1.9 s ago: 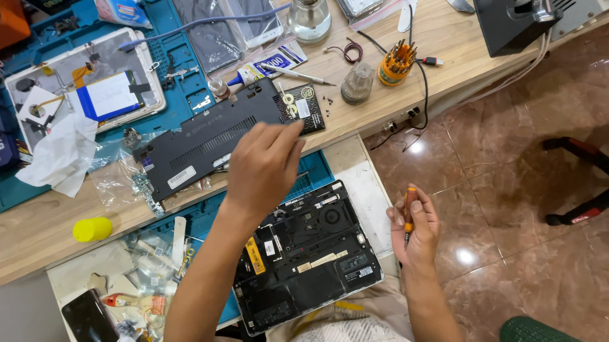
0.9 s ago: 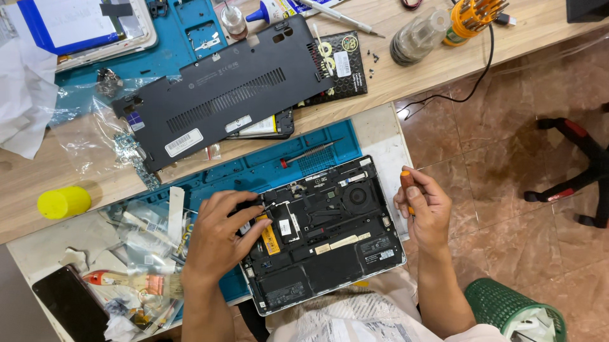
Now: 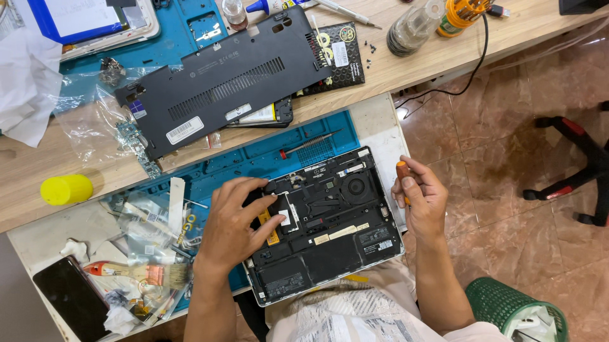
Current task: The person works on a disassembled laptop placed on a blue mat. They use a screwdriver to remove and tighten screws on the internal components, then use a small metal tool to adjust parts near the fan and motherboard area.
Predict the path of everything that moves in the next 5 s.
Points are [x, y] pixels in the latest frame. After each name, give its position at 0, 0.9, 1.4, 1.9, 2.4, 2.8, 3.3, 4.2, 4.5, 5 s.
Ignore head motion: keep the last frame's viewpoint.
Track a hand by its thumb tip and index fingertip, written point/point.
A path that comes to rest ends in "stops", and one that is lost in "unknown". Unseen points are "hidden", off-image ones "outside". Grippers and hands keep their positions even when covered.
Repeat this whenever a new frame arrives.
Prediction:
orange-handled screwdriver: [404, 185] [403, 194] [397, 192] [398, 189] [350, 231] [288, 253] [287, 263] [285, 272] stops
left hand: [280, 214]/[276, 199] [212, 198]/[218, 189] [211, 205]/[212, 191] [207, 212]/[218, 205] [206, 213]/[219, 195] [209, 211]/[221, 197] stops
right hand: [407, 179]/[407, 158] [404, 195]/[407, 172] [393, 196]/[393, 176] [392, 195]/[393, 174] [341, 237]/[340, 216] [279, 259]/[278, 233] [283, 257]/[274, 243] [275, 265]/[276, 247] stops

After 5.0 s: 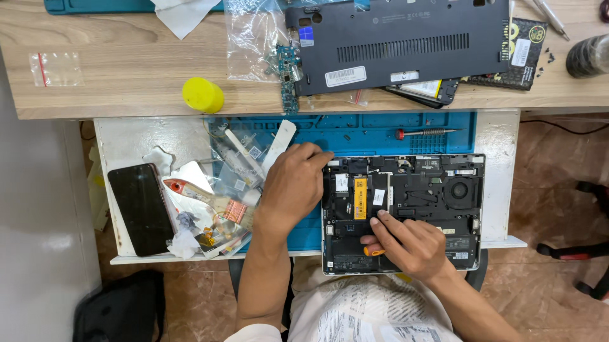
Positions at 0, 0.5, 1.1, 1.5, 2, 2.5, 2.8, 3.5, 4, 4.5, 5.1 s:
orange-handled screwdriver: [376, 250] [370, 249] [375, 240] [375, 243] [396, 235] [362, 170] [356, 166] [345, 153] [360, 148] [402, 168] [491, 206]
left hand: [315, 164]/[332, 158] [314, 162]/[330, 153] [315, 160]/[331, 152] [315, 161]/[332, 153] [311, 161]/[329, 149] [310, 162]/[328, 155] [309, 163]/[329, 158] [310, 163]/[327, 158] [309, 163]/[328, 158] [312, 165]/[332, 162] [330, 166]/[340, 162]
right hand: [359, 242]/[371, 221] [359, 242]/[366, 221] [361, 236]/[373, 214] [361, 237]/[373, 216] [377, 221]/[386, 207] [361, 166]/[346, 159] [361, 165]/[345, 161] [356, 160]/[348, 160] [362, 155]/[358, 159] [398, 168]/[380, 163] [471, 201]/[461, 191]

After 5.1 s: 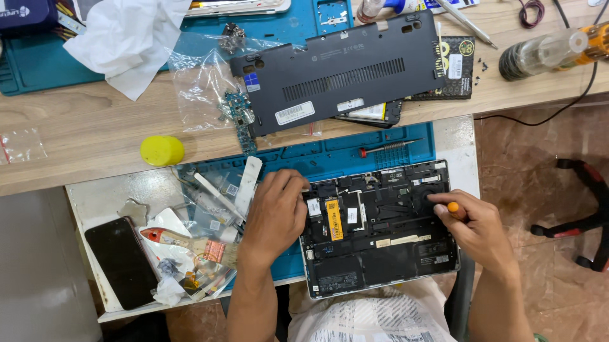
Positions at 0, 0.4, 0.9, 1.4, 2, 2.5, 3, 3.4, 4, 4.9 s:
orange-handled screwdriver: [457, 210] [453, 222] [463, 232] [460, 235] [461, 232] [491, 231] [460, 206] [450, 207] [444, 203] [415, 193]
left hand: [298, 195]/[307, 190] [351, 194]/[352, 179] [362, 192]/[357, 177] [375, 200]/[372, 178] [391, 214]/[388, 187] [382, 195]/[382, 179] [377, 190]/[386, 175] [369, 187]/[386, 178] [381, 181]/[379, 178] [378, 179]/[379, 176]
right hand: [438, 208]/[428, 199] [441, 214]/[434, 206] [454, 220]/[459, 207] [449, 223]/[458, 208] [447, 223]/[456, 208] [476, 224]/[480, 211] [441, 208]/[441, 192] [432, 210]/[432, 193] [431, 205]/[443, 191] [401, 191]/[411, 182]

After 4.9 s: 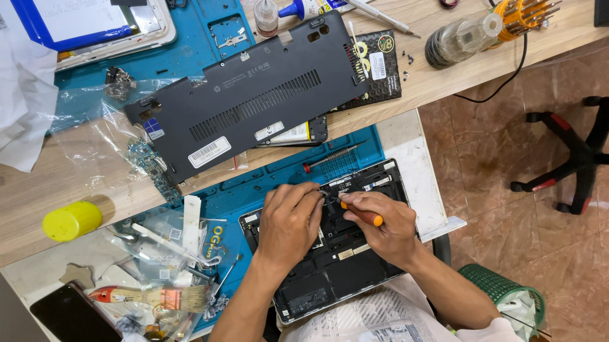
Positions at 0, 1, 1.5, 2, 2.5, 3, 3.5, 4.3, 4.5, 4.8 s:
orange-handled screwdriver: [357, 211] [362, 207] [350, 206] [342, 216] [343, 221] stops
right hand: [343, 210]/[350, 201] [347, 206]/[358, 197] [333, 220]/[329, 203] [344, 222]/[336, 207] [346, 226]/[341, 215] [348, 230]/[344, 223] [347, 235]/[347, 218] [348, 233]/[348, 216] [352, 228]/[347, 208] [343, 232]/[348, 207]

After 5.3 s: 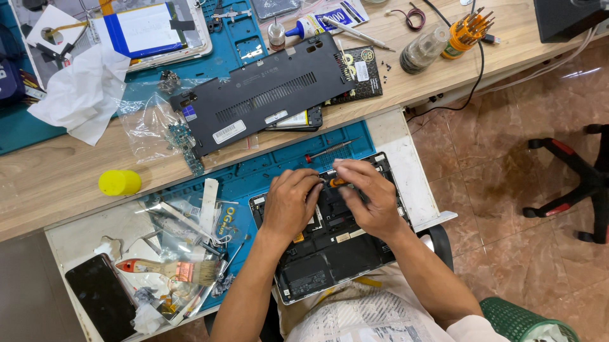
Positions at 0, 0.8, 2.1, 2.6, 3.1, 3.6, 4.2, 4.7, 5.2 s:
left hand: [320, 185]/[320, 184] [320, 186]/[319, 183] [320, 187]/[319, 185] [319, 186]/[319, 185] [319, 187]/[320, 185] [311, 194]/[318, 189] stops
right hand: [341, 185]/[336, 168] [337, 186]/[337, 165] [335, 188]/[331, 172] [340, 188]/[333, 174] [338, 188]/[341, 164] [336, 185]/[339, 162] [337, 190]/[334, 171] [336, 189]/[330, 177] [335, 197]/[336, 174]

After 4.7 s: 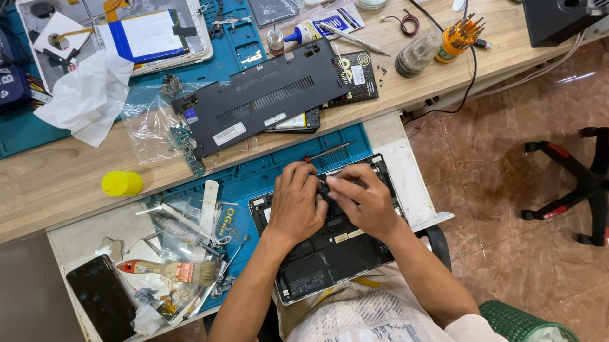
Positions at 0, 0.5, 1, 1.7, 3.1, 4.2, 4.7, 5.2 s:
orange-handled screwdriver: [334, 188] [336, 187] [351, 176] [393, 162] [328, 138] stops
slim metal precision screwdriver with red cap: [328, 152] [328, 152] [328, 152] [328, 152] [361, 178] [342, 186] stops
right hand: [334, 189]/[328, 176] [333, 197]/[334, 174] [349, 181]/[359, 152] [389, 165]/[395, 157] [358, 181]/[363, 170] [359, 188]/[348, 186] [354, 184]/[346, 184] [354, 185]/[345, 185]

